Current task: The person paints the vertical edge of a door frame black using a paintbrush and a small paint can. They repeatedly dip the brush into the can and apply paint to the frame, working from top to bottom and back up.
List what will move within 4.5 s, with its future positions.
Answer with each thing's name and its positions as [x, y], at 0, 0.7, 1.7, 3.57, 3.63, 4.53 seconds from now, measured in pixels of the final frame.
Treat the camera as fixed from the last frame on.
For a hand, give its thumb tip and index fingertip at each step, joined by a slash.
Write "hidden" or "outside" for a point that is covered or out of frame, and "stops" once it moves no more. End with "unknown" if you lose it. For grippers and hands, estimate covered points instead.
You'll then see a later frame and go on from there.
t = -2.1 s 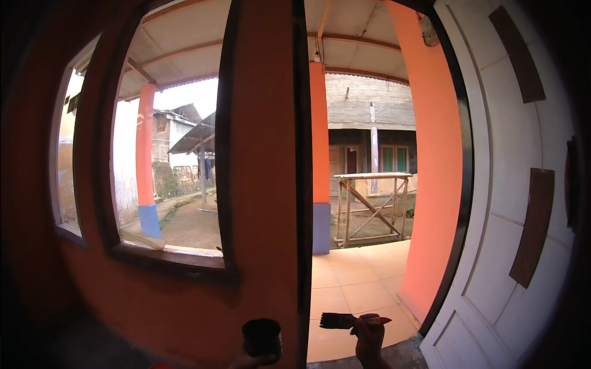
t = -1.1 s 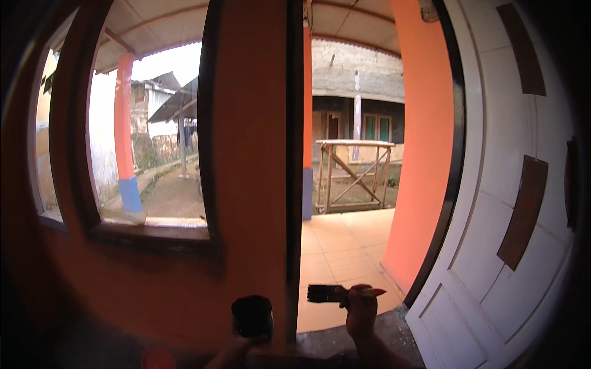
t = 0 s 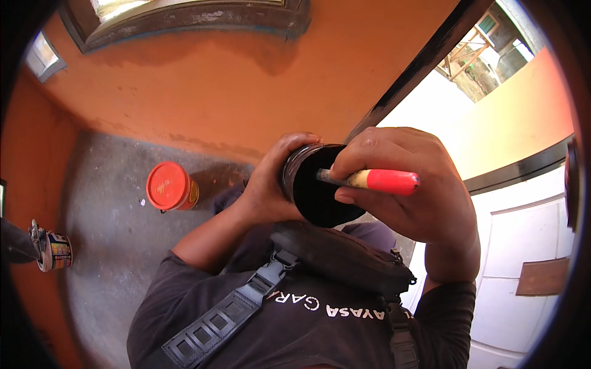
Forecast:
paintbrush with red-tipped handle: [334, 176] [366, 151] [446, 95] hidden hidden hidden
small black paint can: [319, 186] [324, 177] [317, 150] hidden hidden hidden
right hand: [346, 196]/[351, 173] [363, 167]/[377, 135] [476, 100]/[466, 90] unknown

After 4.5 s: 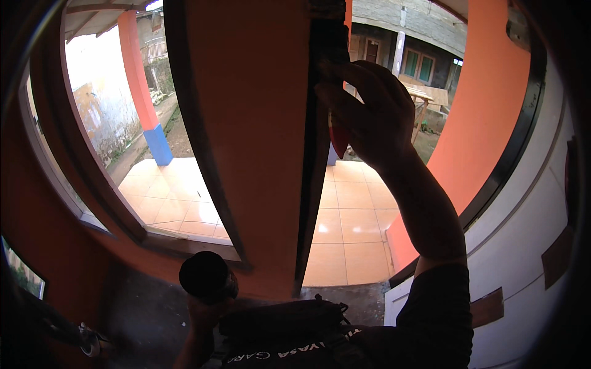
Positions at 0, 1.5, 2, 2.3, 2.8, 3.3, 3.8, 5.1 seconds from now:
paintbrush with red-tipped handle: [333, 67] [340, 65] [347, 66] [351, 64] [354, 63] [370, 64] [396, 70] [363, 73]
right hand: [325, 98]/[323, 88] [337, 95]/[337, 92] [342, 92]/[343, 89] [344, 92]/[343, 80] [353, 91]/[345, 78] [367, 94]/[362, 81] [393, 84]/[405, 76] [359, 88]/[366, 83]

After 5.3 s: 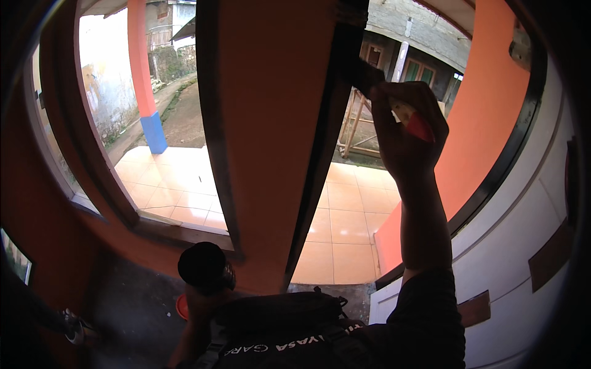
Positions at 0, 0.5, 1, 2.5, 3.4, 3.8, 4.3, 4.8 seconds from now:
paintbrush with red-tipped handle: [376, 86] [371, 74] [370, 83] [385, 65] [374, 72] [365, 82] [359, 100] [351, 134]
right hand: [373, 93]/[380, 88] [371, 82]/[376, 79] [369, 91]/[373, 85] [384, 65]/[386, 60] [369, 83]/[376, 79] [363, 99]/[369, 96] [363, 112]/[367, 110] [351, 135]/[357, 134]

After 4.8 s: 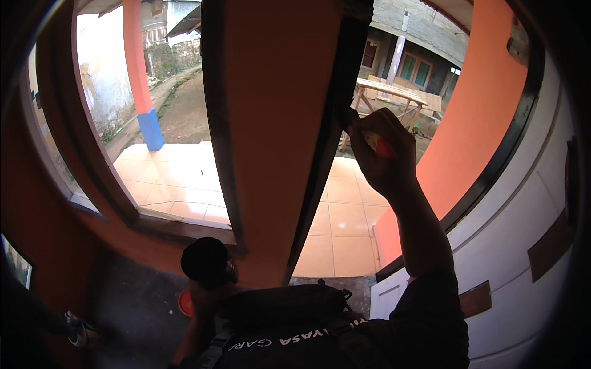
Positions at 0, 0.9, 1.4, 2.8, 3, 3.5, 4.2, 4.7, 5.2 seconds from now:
paintbrush with red-tipped handle: [356, 125] [383, 72] [370, 134] [379, 69] [360, 85] [373, 76] [357, 154] [345, 182] [178, 288]
small black paint can: [209, 263] [205, 264] [206, 263] [200, 264] [207, 264] [206, 262] [197, 256] [208, 251] [205, 290]
left hand: [232, 284]/[219, 261] [229, 286]/[212, 263] [228, 283]/[213, 261] [224, 284]/[207, 263] [229, 284]/[214, 263] [228, 283]/[214, 262] [220, 274]/[205, 252] [227, 277]/[197, 241] [219, 306]/[183, 258]
right hand: [356, 126]/[361, 124] [385, 78]/[389, 74] [371, 131]/[374, 130] [376, 79]/[383, 76] [358, 95]/[364, 93] [371, 90]/[376, 91] [357, 159]/[361, 157] [350, 193]/[370, 164] [189, 304]/[179, 286]

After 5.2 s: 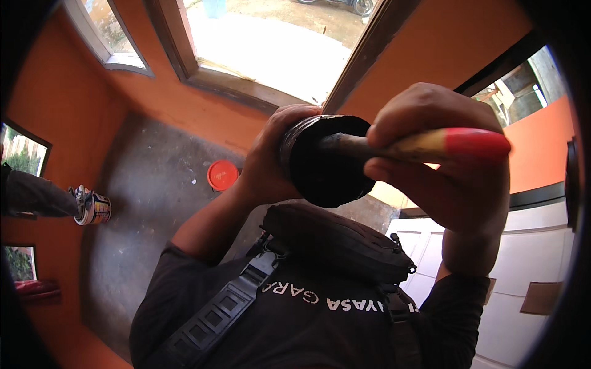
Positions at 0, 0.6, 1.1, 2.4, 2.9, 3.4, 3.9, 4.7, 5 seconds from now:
paintbrush with red-tipped handle: [369, 148] [332, 156] [413, 113] [489, 106] [490, 112] [468, 125] [455, 128] [484, 113] [421, 143]
small black paint can: [325, 161] [314, 168] [336, 139] [372, 116] [350, 120] [336, 122] [326, 123] [318, 133] [316, 131]
left hand: [328, 187]/[313, 111] [319, 193]/[301, 119] [335, 191]/[326, 119] [385, 158]/[378, 118] [364, 162]/[356, 119] [353, 166]/[342, 123] [345, 170]/[332, 126] [336, 180]/[326, 135] [336, 177]/[323, 132]
right hand: [372, 176]/[384, 145] [340, 173]/[345, 146] [445, 104]/[438, 96] [478, 112]/[492, 123] [477, 116]/[488, 129] [458, 130]/[467, 140] [445, 134]/[453, 142] [474, 117]/[480, 125] [418, 149]/[423, 154]

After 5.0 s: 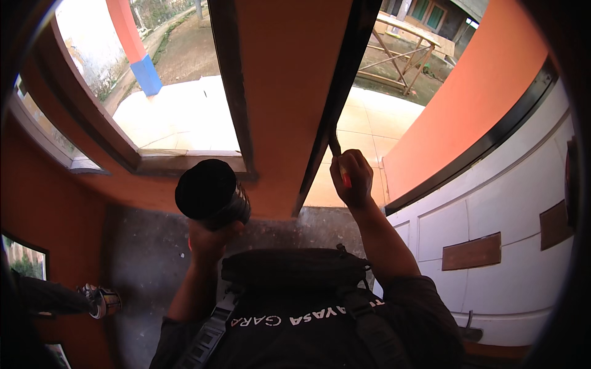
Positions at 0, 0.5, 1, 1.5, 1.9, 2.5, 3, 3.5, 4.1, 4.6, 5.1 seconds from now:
paintbrush with red-tipped handle: [336, 150] [390, 50] [357, 106] [370, 73] [390, 26] [367, 101] outside [376, 76] [386, 51] [426, 19] [425, 19]
small black paint can: [212, 195] [216, 192] [213, 189] [222, 188] [225, 182] [216, 182] [210, 186] [206, 183] [207, 189] stops
left hand: [243, 227]/[224, 191] [246, 222]/[228, 190] [244, 220]/[225, 186] [249, 219]/[233, 183] [253, 214]/[238, 175] [247, 211]/[231, 176] [243, 211]/[226, 178] [238, 209]/[220, 174] [239, 214]/[221, 183] stops
right hand: [337, 157]/[342, 160] [379, 61]/[388, 68] [355, 108]/[363, 115] [369, 79]/[378, 85] [387, 26]/[399, 34] [368, 98]/[379, 102] outside [376, 73]/[385, 79] [385, 53]/[393, 58] [417, 22]/[427, 25] [420, 16]/[431, 19]

